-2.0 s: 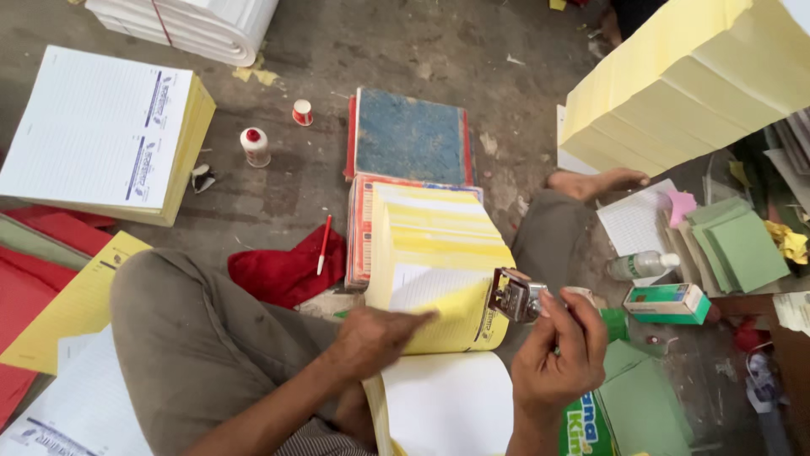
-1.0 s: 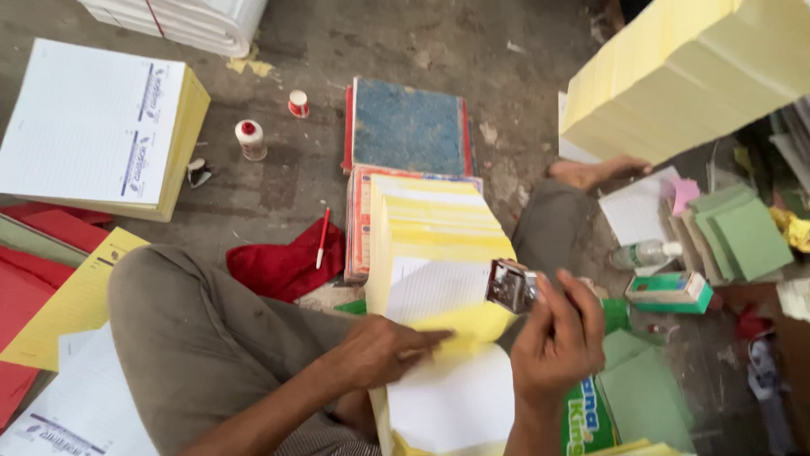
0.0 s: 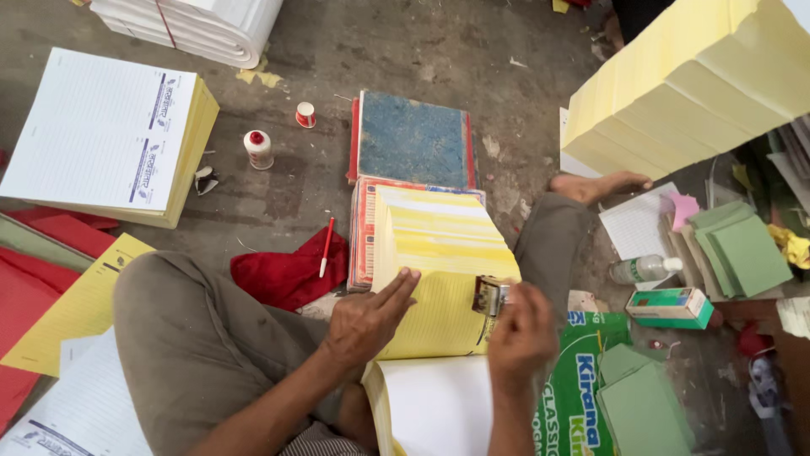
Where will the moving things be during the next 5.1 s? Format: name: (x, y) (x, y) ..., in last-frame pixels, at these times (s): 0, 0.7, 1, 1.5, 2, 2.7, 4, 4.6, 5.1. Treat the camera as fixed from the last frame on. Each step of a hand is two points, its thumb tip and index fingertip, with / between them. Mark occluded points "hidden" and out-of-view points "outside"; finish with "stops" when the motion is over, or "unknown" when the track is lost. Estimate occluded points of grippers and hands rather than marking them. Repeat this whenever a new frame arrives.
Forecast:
metal numbering stamp with dark red knob: (495, 296) (513, 290) (488, 292) (494, 293) (498, 293) (513, 279) (511, 286) (519, 285) (512, 280)
left hand: (412, 304)/(412, 273) (403, 305)/(421, 285) (409, 301)/(415, 272) (403, 295)/(422, 276) (406, 295)/(425, 276) (425, 344)/(444, 317) (401, 294)/(419, 271) (427, 335)/(440, 325) (426, 367)/(451, 330)
right hand: (518, 292)/(516, 276) (545, 292)/(546, 280) (515, 282)/(509, 270) (519, 285)/(511, 270) (520, 285)/(513, 270) (546, 291)/(543, 279) (539, 292)/(539, 274) (553, 298)/(550, 286) (546, 290)/(542, 282)

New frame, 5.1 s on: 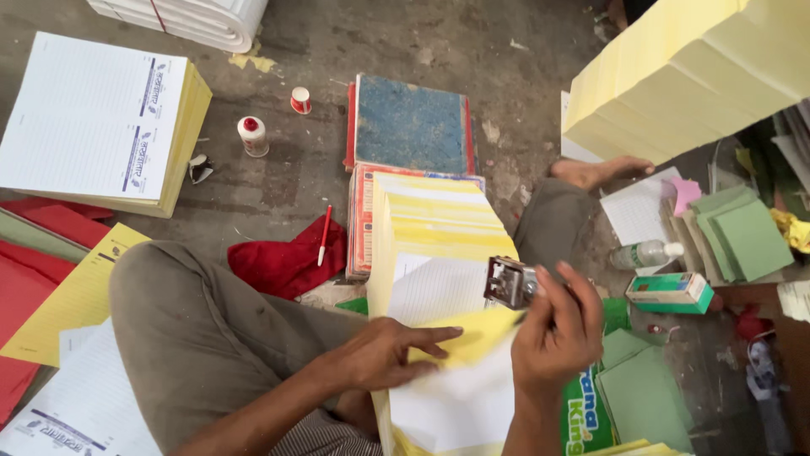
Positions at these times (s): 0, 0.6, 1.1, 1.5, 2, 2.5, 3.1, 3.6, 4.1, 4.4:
metal numbering stamp with dark red knob: (513, 282) (528, 294) (527, 288) (497, 290) (495, 287) (520, 309) (549, 313) (583, 311) (505, 284) (503, 287)
left hand: (427, 370)/(451, 333) (393, 301)/(416, 280) (428, 364)/(445, 318) (392, 302)/(415, 276) (391, 292)/(412, 274) (423, 330)/(437, 307) (405, 437)/(426, 438) (426, 394)/(433, 375) (404, 293)/(413, 272) (398, 295)/(413, 275)
right hand: (547, 292)/(543, 285) (565, 294)/(568, 289) (557, 283)/(560, 270) (515, 287)/(514, 270) (517, 287)/(513, 267) (551, 307)/(555, 295) (581, 313)/(588, 298) (631, 321)/(635, 311) (532, 279)/(533, 265) (527, 282)/(528, 268)

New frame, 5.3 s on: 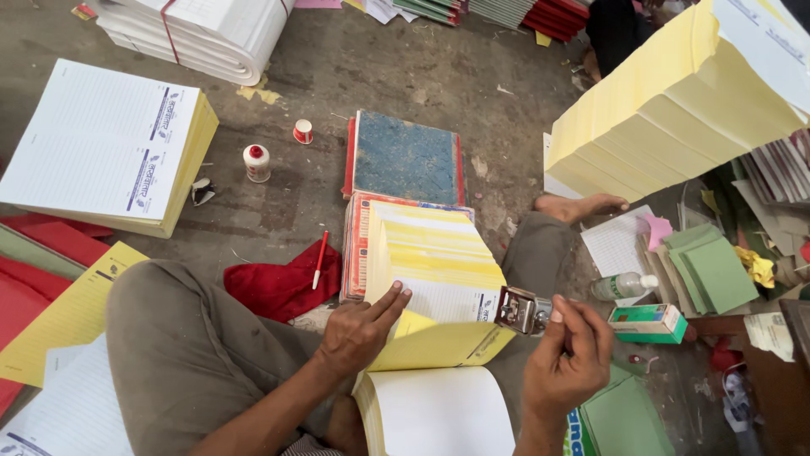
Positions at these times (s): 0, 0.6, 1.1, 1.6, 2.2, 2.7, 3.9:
metal numbering stamp with dark red knob: (524, 313) (547, 307) (500, 303) (561, 295) (534, 265) hidden (525, 285)
fanned stack of yellow and white printed forms: (434, 327) (438, 319) (431, 329) (436, 329) (483, 312) (420, 314) (465, 332)
left hand: (387, 313)/(407, 289) (404, 371)/(430, 352) (385, 311)/(399, 285) (387, 322)/(405, 300) (427, 361)/(422, 351) (373, 287)/(360, 256) (450, 272)/(422, 280)
right hand: (558, 309)/(561, 296) (584, 310)/(588, 299) (525, 298)/(525, 283) (601, 296)/(602, 287) (536, 267)/(534, 255) (455, 313)/(476, 278) (454, 349)/(452, 328)

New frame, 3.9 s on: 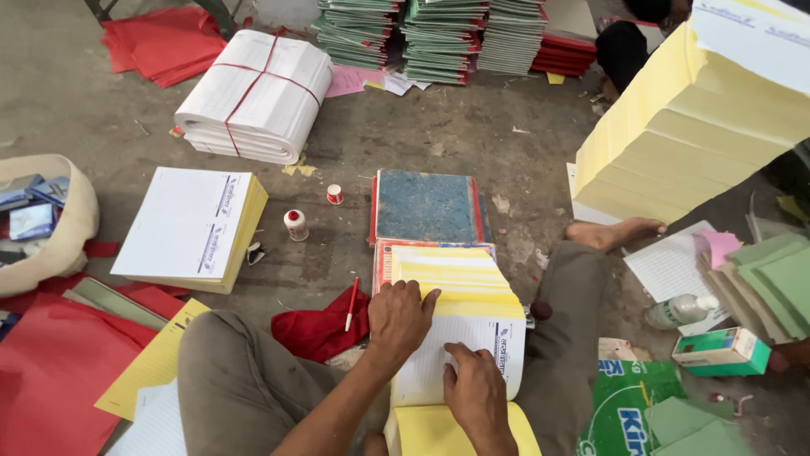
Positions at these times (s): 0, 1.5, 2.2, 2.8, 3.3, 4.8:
left hand: (438, 294)/(414, 303) (448, 325)/(432, 322) (417, 296)/(402, 271) (422, 283)/(413, 276) (447, 285)/(436, 304) (455, 293)/(440, 297)
right hand: (450, 369)/(448, 349) (452, 376)/(448, 372) (461, 352)/(457, 348) (456, 349)/(450, 346) (460, 359)/(453, 354) (461, 383)/(459, 369)

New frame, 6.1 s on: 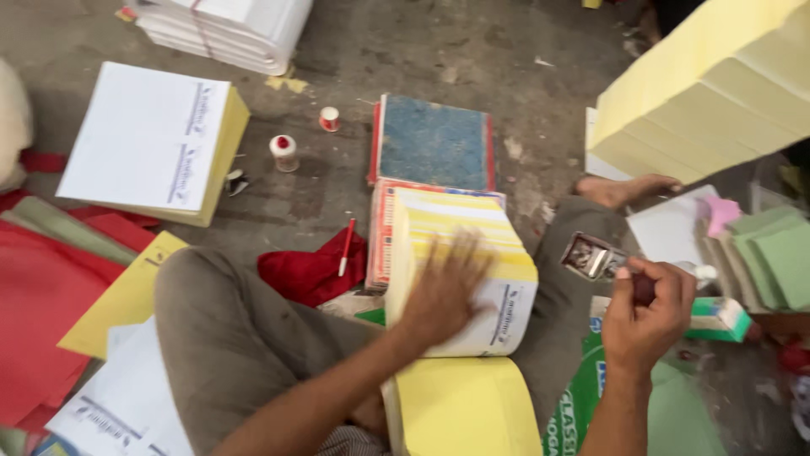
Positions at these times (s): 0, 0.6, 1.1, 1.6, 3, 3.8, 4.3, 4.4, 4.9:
metal numbering stamp with dark red knob: (597, 260) (513, 292) (532, 296) (513, 291) (510, 289) (515, 293) stops
fanned stack of yellow and white printed forms: (459, 319) (450, 306) (451, 315) (455, 313) stops
left hand: (494, 311)/(491, 253) (447, 302)/(463, 291) (410, 307)/(430, 281) (418, 305)/(440, 282) (411, 309)/(432, 284) (414, 306)/(431, 287) (426, 309)/(439, 289) (413, 301)/(433, 282) (412, 300)/(433, 280)
right hand: (624, 279)/(633, 275) (525, 299)/(530, 290) (549, 289)/(554, 281) (533, 286)/(534, 275) (528, 279)/(528, 268) (532, 284)/(533, 269) (530, 283)/(529, 268) (533, 286)/(533, 270) (536, 287)/(536, 272)

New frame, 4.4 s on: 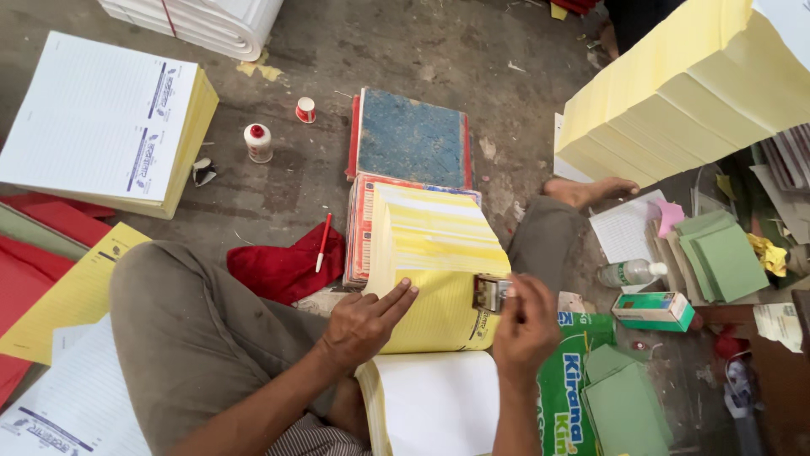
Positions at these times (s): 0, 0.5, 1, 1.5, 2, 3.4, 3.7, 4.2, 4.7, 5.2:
metal numbering stamp with dark red knob: (494, 294) (494, 292) (526, 278) (495, 288) (488, 286) (489, 286) (508, 286) (506, 284) (512, 291) (513, 295)
left hand: (393, 304)/(414, 284) (392, 303)/(413, 282) (403, 338)/(421, 324) (396, 301)/(409, 278) (412, 313)/(415, 287) (423, 364)/(437, 329) (402, 319)/(419, 302) (388, 314)/(410, 294) (400, 359)/(427, 333) (409, 322)/(431, 301)
right hand: (512, 286)/(513, 270) (515, 286)/(516, 272) (543, 289)/(552, 286) (512, 285)/(516, 267) (507, 276)/(508, 260) (514, 281)/(517, 266) (534, 290)/(539, 275) (528, 286)/(533, 272) (541, 285)/(547, 271) (537, 294)/(539, 279)

